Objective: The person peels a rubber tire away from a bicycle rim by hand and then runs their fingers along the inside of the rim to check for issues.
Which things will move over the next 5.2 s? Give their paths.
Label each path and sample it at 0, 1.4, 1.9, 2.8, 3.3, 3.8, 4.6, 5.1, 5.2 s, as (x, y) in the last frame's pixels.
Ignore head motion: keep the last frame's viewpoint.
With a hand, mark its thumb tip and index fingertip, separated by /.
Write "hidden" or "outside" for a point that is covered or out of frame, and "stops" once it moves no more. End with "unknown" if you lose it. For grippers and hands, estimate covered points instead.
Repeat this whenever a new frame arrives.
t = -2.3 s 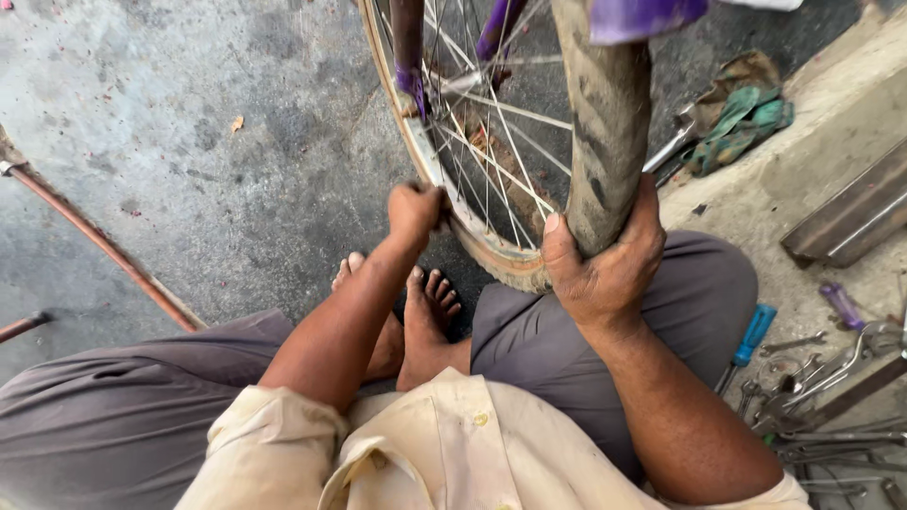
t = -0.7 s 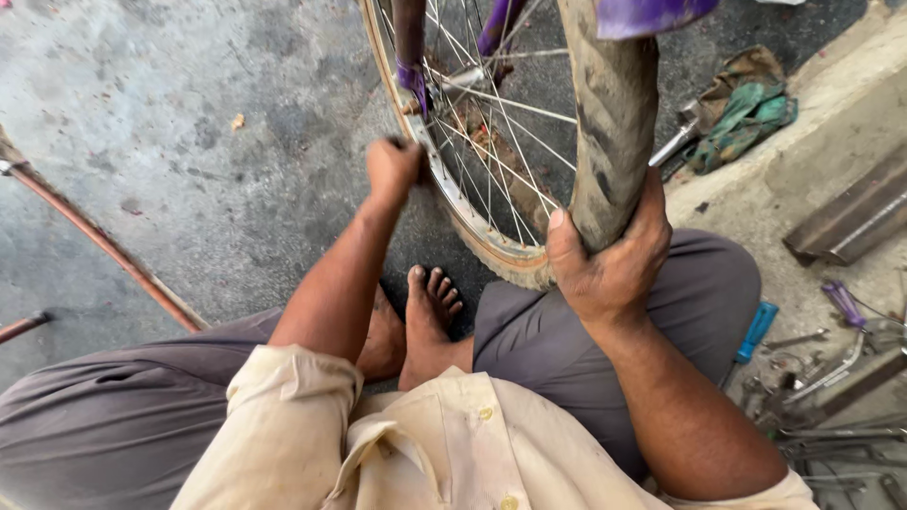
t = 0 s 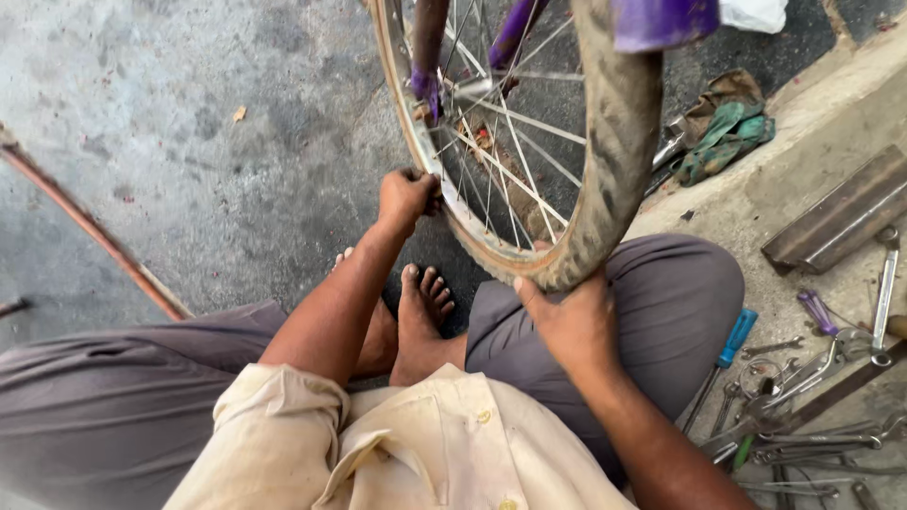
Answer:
left hand: (433, 172)/(432, 182) (423, 150)/(422, 161) (425, 155)/(421, 166) (437, 180)/(434, 188) (432, 168)/(431, 176) (432, 166)/(430, 177) (423, 147)/(422, 160) stops
right hand: (519, 271)/(555, 234) (543, 238)/(609, 176) (543, 235)/(611, 179) (542, 234)/(611, 173) (546, 234)/(617, 182) (546, 234)/(621, 175) (549, 237)/(618, 182) stops

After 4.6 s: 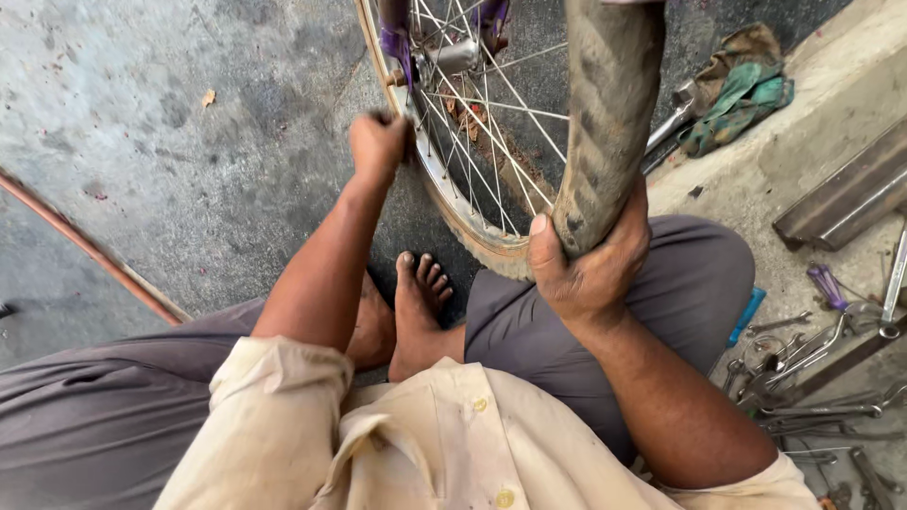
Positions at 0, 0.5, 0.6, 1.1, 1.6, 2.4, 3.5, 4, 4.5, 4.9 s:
left hand: (409, 127)/(408, 142) (409, 127)/(406, 139) (407, 129)/(405, 142) (415, 150)/(412, 163) (417, 139)/(419, 149) (427, 150)/(426, 162) (418, 133)/(417, 146) (414, 121)/(411, 132) (434, 159)/(433, 169) (441, 165)/(438, 174)
right hand: (539, 226)/(614, 163) (536, 224)/(613, 155) (537, 222)/(610, 160) (530, 246)/(557, 221) (550, 211)/(622, 153) (549, 212)/(623, 150) (558, 210)/(628, 149) (555, 213)/(623, 152) (558, 210)/(627, 144) (560, 205)/(628, 148)

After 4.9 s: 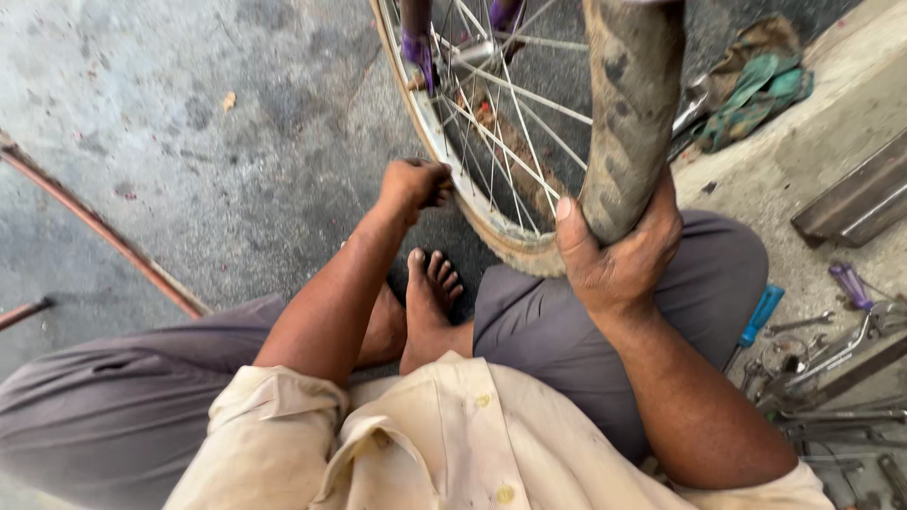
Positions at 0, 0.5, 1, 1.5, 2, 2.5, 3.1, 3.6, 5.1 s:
left hand: (449, 171)/(446, 180) (447, 168)/(444, 178) (425, 134)/(422, 141) (446, 179)/(445, 187) (427, 145)/(422, 154) (415, 122)/(415, 135) (422, 123)/(415, 136) (424, 138)/(418, 149) (432, 156)/(431, 169)
right hand: (562, 211)/(630, 153) (563, 211)/(632, 149) (551, 231)/(626, 174) (554, 234)/(607, 191) (548, 231)/(617, 167) (550, 234)/(614, 175) (553, 235)/(611, 180) (553, 236)/(611, 179) (554, 232)/(618, 173)

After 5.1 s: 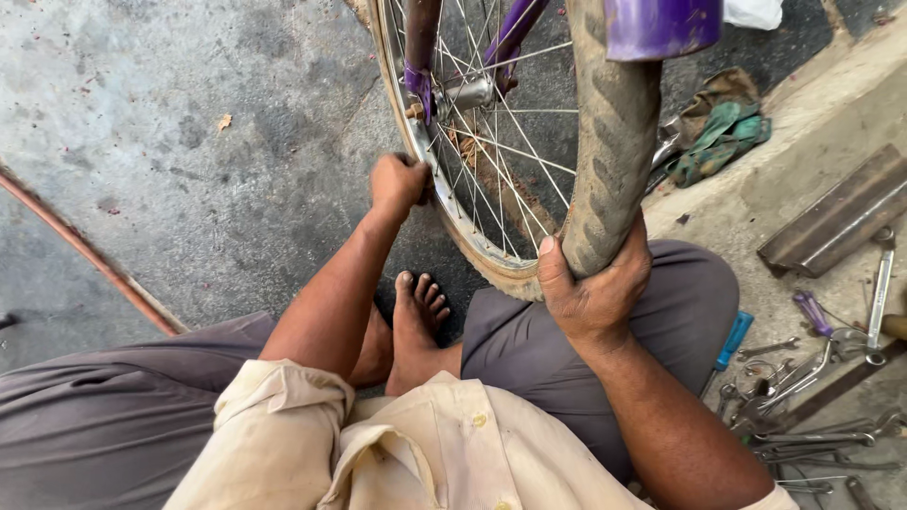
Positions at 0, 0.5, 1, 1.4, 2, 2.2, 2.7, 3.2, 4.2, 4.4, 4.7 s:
bicycle wheel with worn tire: (519, 136) (521, 117) (533, 120) (524, 126) (525, 126) (528, 130) (528, 127) (532, 133) (525, 127) (522, 127) (522, 134)
left hand: (428, 167)/(427, 180) (426, 151)/(424, 164) (434, 161)/(433, 170) (430, 154)/(427, 164) (429, 152)/(422, 163) (429, 151)/(426, 166) (442, 180)/(437, 192) (424, 152)/(425, 164) (435, 160)/(432, 173) (427, 143)/(425, 158) (427, 136)/(422, 151)
right hand: (547, 240)/(606, 186) (520, 288)/(557, 235) (548, 253)/(616, 188) (549, 257)/(613, 192) (549, 253)/(615, 187) (549, 254)/(617, 188) (549, 251)/(619, 186) (552, 262)/(622, 196) (542, 263)/(570, 237) stops

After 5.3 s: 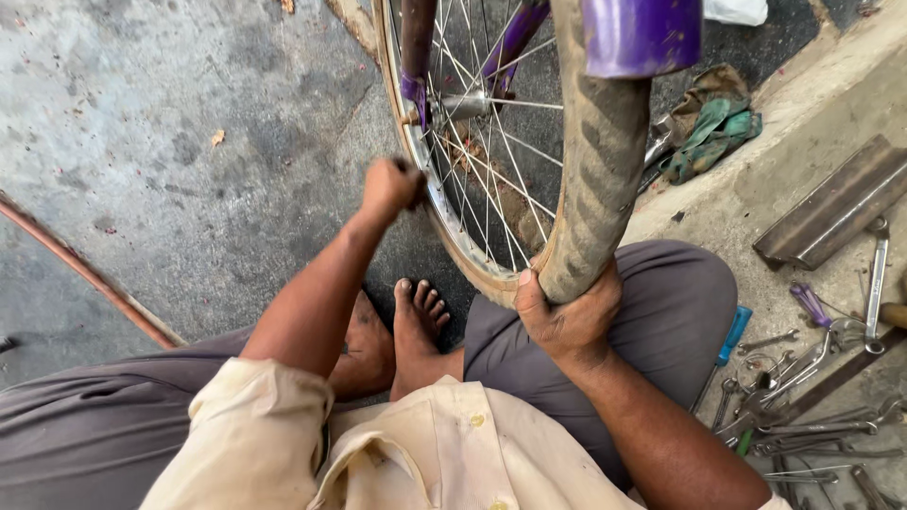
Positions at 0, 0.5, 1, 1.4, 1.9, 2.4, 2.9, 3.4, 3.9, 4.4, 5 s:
left hand: (415, 171)/(416, 183) (434, 191)/(430, 205) (420, 170)/(417, 186) (418, 167)/(414, 180) (429, 181)/(421, 191) (419, 168)/(415, 178) (432, 190)/(428, 203) (425, 186)/(423, 195) (440, 205)/(438, 217) (433, 188)/(429, 202) (436, 189)/(427, 200)
right hand: (525, 279)/(547, 256) (527, 280)/(539, 272) (520, 280)/(538, 274) (525, 275)/(543, 268) (532, 273)/(546, 264) (531, 277)/(543, 268) (530, 275)/(543, 266) (527, 276)/(545, 266) (544, 268)/(579, 246) (556, 255)/(611, 213) (555, 256)/(598, 213)

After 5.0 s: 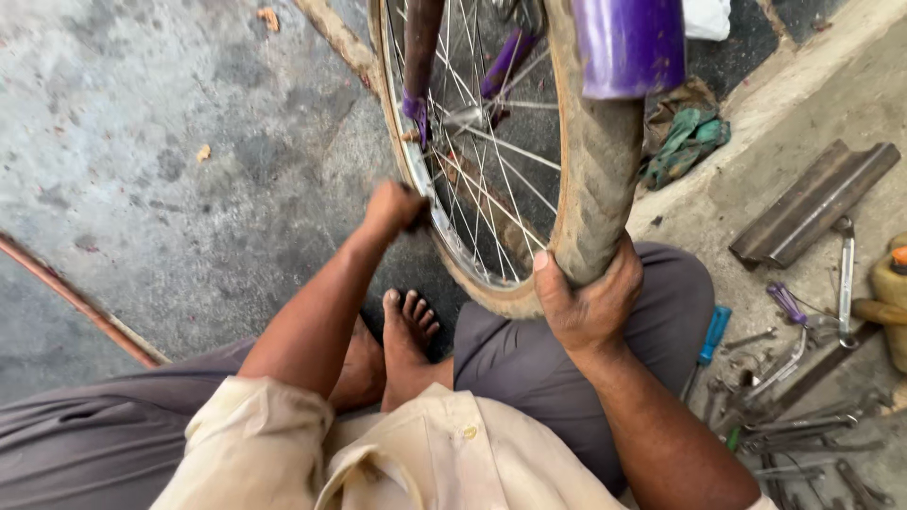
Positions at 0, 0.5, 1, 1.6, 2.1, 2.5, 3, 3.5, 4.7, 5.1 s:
bicycle wheel with worn tire: (509, 150) (521, 155) (517, 147) (518, 159) (513, 133) (522, 137) (516, 150) stops
left hand: (424, 193)/(416, 203) (425, 194)/(422, 207) (431, 202)/(428, 214) (413, 175)/(410, 186) (421, 181)/(417, 192) (432, 209)/(430, 219) (426, 181)/(419, 191) (419, 172)/(415, 184) (427, 186)/(422, 195) (429, 188)/(423, 199)
right hand: (540, 258)/(581, 215) (543, 258)/(586, 224) (547, 260)/(588, 224) (545, 266)/(587, 231) (513, 288)/(550, 252) (549, 262)/(592, 228) (540, 266)/(582, 232) (538, 265)/(580, 233) (542, 273)/(589, 235) (542, 269)/(588, 230)

